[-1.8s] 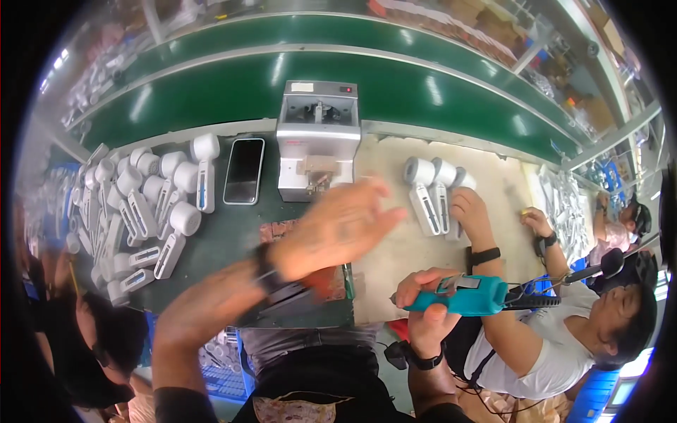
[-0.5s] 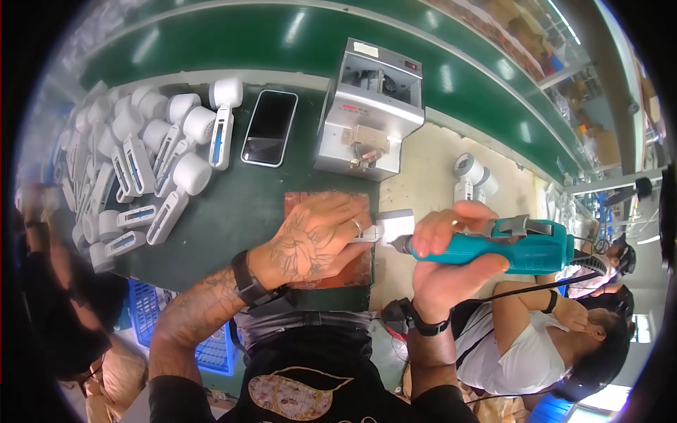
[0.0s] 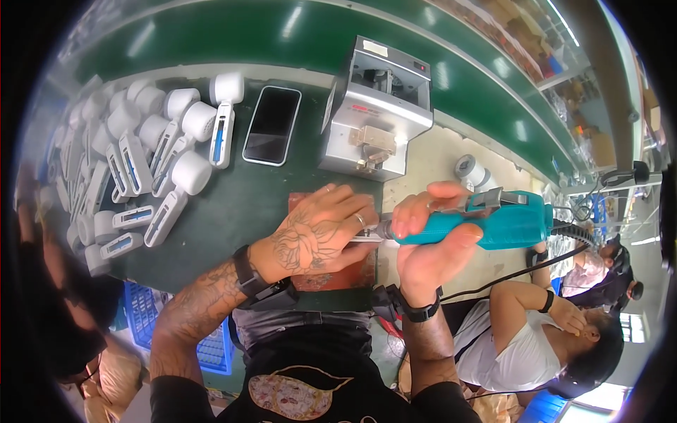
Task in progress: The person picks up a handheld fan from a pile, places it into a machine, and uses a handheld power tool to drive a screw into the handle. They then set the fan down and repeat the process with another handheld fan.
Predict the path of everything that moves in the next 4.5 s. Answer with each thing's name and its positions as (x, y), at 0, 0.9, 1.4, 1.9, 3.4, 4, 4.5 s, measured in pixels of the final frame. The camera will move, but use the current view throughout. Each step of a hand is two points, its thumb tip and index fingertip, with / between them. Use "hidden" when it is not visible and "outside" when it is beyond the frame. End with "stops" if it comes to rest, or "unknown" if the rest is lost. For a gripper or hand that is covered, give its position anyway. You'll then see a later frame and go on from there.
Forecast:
teal electric screwdriver: (478, 224) (488, 216) (462, 125) (480, 188) (482, 210) (471, 215) (512, 222)
white handheld fan: (370, 233) (377, 226) (364, 221) (369, 219) (370, 216) (373, 213) (356, 253)
left hand: (368, 244)/(371, 221) (367, 237)/(370, 216) (363, 241)/(363, 207) (362, 235)/(365, 204) (360, 227)/(367, 201) (356, 230)/(370, 199) (337, 257)/(354, 232)
right hand: (484, 242)/(431, 183) (498, 228)/(438, 173) (432, 114)/(408, 109) (465, 193)/(427, 157) (466, 207)/(433, 176) (438, 213)/(419, 201) (522, 218)/(498, 191)

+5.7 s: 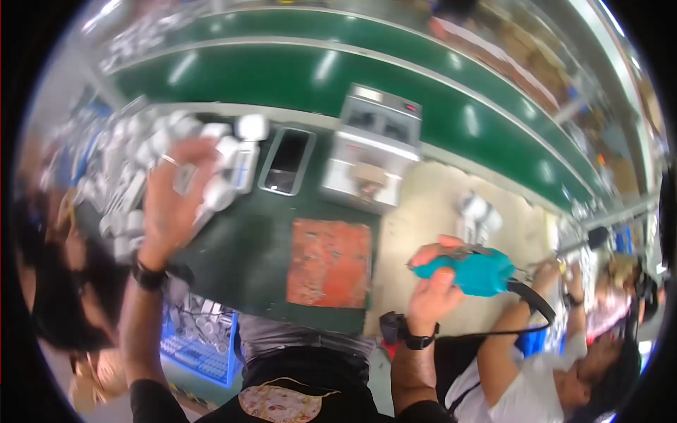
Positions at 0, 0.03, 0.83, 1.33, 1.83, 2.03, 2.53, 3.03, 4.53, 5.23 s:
teal electric screwdriver: (465, 271) (469, 279) (483, 293) (460, 296) (432, 253) (434, 250) (436, 249) (434, 253) (433, 204) (425, 203)
white handheld fan: (469, 219) (469, 219) (453, 240) (362, 258) (354, 259) (357, 260) (354, 259) (355, 261) (353, 244) (354, 242)
left hand: (190, 163)/(190, 143) (247, 184)/(248, 163) (445, 250)/(443, 236) (352, 270)/(360, 250) (355, 271)/(356, 248) (356, 276)/(364, 245) (354, 271)/(355, 248) (354, 274)/(352, 252) (352, 259)/(352, 236) (351, 259)/(353, 232)
right hand: (457, 275)/(454, 239) (455, 285)/(454, 248) (462, 294)/(462, 270) (460, 314)/(424, 257) (430, 263)/(399, 219) (430, 263)/(400, 217) (427, 262)/(397, 211) (420, 268)/(392, 212) (406, 204)/(398, 190) (394, 206)/(388, 201)

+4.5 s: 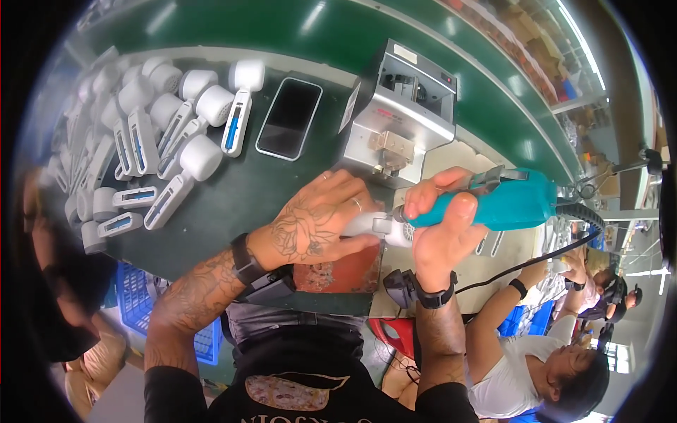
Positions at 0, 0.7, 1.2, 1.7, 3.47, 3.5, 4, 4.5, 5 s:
teal electric screwdriver: (487, 202) (478, 199) (493, 153) (501, 223) (503, 219) (505, 220) (500, 223) (493, 230) (512, 327)
white handheld fan: (376, 225) (377, 224) (376, 224) (379, 224) (70, 159) (64, 157) (58, 121) hidden hidden
left hand: (369, 239)/(371, 213) (368, 239)/(373, 209) (366, 236)/(370, 214) (363, 228)/(374, 210) (66, 166)/(74, 156) (56, 163)/(64, 153) (66, 112)/(62, 115) (338, 151)/(335, 138) (485, 205)/(476, 194)
right hand: (468, 202)/(441, 175) (451, 200)/(429, 186) (469, 134)/(444, 124) (484, 219)/(450, 187) (498, 202)/(485, 186) (498, 203)/(484, 186) (498, 212)/(487, 191) (494, 236)/(486, 201) (502, 330)/(498, 286)

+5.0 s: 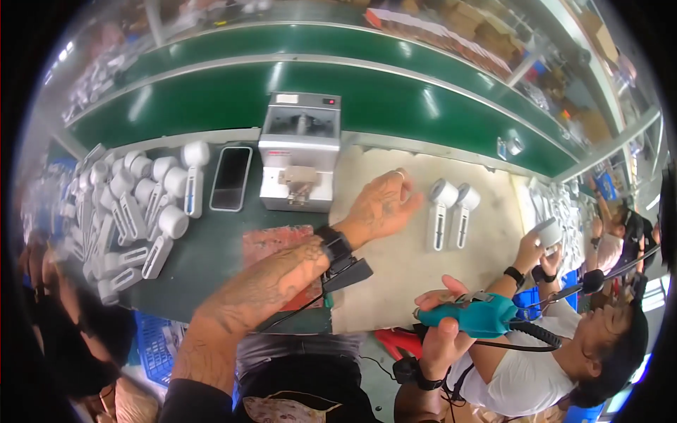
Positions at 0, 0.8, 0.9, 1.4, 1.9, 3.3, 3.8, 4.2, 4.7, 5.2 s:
teal electric screwdriver: (472, 316) (430, 273) (419, 268) (363, 244) (352, 235) (323, 142) (351, 188) (343, 198) (346, 158) (348, 194)
white handheld fan: (440, 209) (355, 252) (331, 253) (311, 260) (307, 258) (300, 252) (307, 250) stops
left hand: (419, 201)/(409, 194) (351, 265)/(350, 246) (324, 265)/(323, 248) (305, 272)/(303, 251) (306, 270)/(299, 251) (302, 265)/(302, 239) (303, 265)/(302, 238) (302, 264)/(301, 236) (299, 261)/(303, 235) (295, 256)/(298, 235)
right hand: (446, 321)/(448, 276) (408, 279)/(412, 245) (408, 276)/(403, 236) (358, 262)/(334, 219) (343, 250)/(324, 208) (293, 141)/(294, 145) (316, 193)/(322, 179) (311, 206)/(315, 201) (312, 153)/(310, 154) (316, 195)/(315, 186)

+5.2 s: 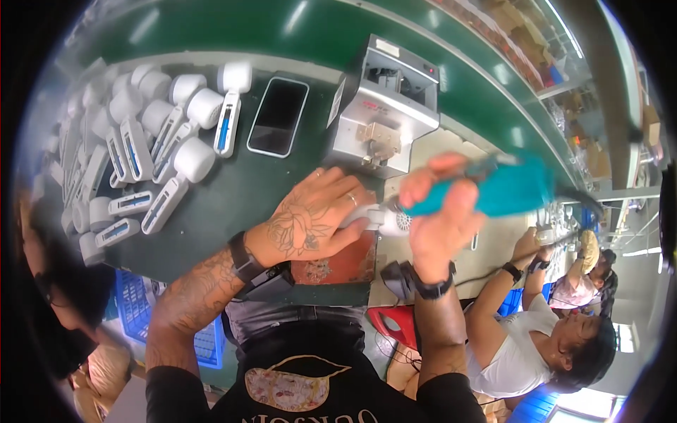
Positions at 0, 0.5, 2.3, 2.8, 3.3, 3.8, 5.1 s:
teal electric screwdriver: (482, 189) (469, 217) (486, 239) (494, 307) (487, 258) (506, 191) (463, 192)
white handheld fan: (495, 197) (495, 197) (495, 197) (471, 202) (461, 229) (382, 232) (372, 218)
left hand: (358, 224)/(366, 201) (359, 224)/(368, 200) (59, 154)/(62, 145) (475, 216)/(454, 196) (426, 231)/(428, 214) (370, 233)/(378, 210) (361, 233)/(371, 204)
right hand: (463, 183)/(430, 162) (455, 224)/(423, 193) (476, 238)/(472, 209) (478, 315)/(472, 273) (474, 259)/(468, 231) (499, 193)/(458, 156) (436, 188)/(416, 184)

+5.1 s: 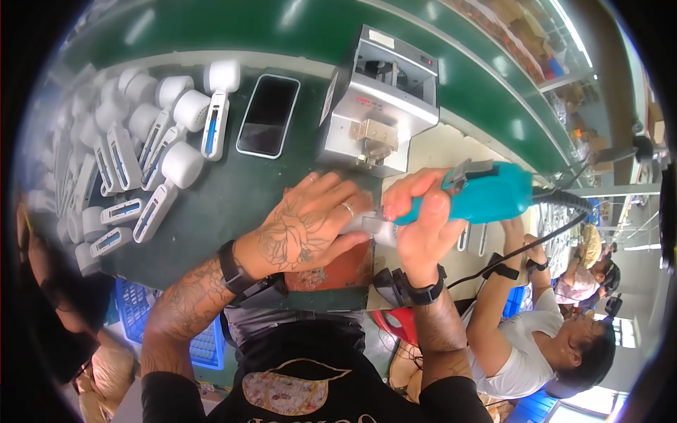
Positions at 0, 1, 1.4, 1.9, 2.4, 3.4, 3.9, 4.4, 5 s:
teal electric screwdriver: (468, 197) (481, 230) (468, 231) (472, 229) (496, 202) (471, 247) (489, 280) (516, 266) (480, 247)
white handheld fan: (369, 224) (366, 223) (364, 224) (369, 234) (151, 195) hidden hidden hidden hidden
white handheld fan: (464, 229) (464, 229) (464, 229) (464, 229) (464, 229) (464, 229) (461, 208) (379, 233) (367, 235)
left hand: (359, 237)/(369, 206) (354, 230)/(365, 206) (351, 233)/(364, 207) (356, 241)/(373, 212) (179, 211)/(164, 182) (410, 182)/(403, 168) (453, 217)/(443, 200) (364, 241)/(371, 224) (362, 247)/(364, 226)
right hand: (439, 193)/(417, 187) (474, 235)/(432, 187) (442, 237)/(417, 206) (461, 237)/(434, 211) (500, 189)/(482, 169) (450, 248)/(440, 218) (471, 280)/(463, 254) (522, 277)/(487, 221) (481, 261)/(436, 196)

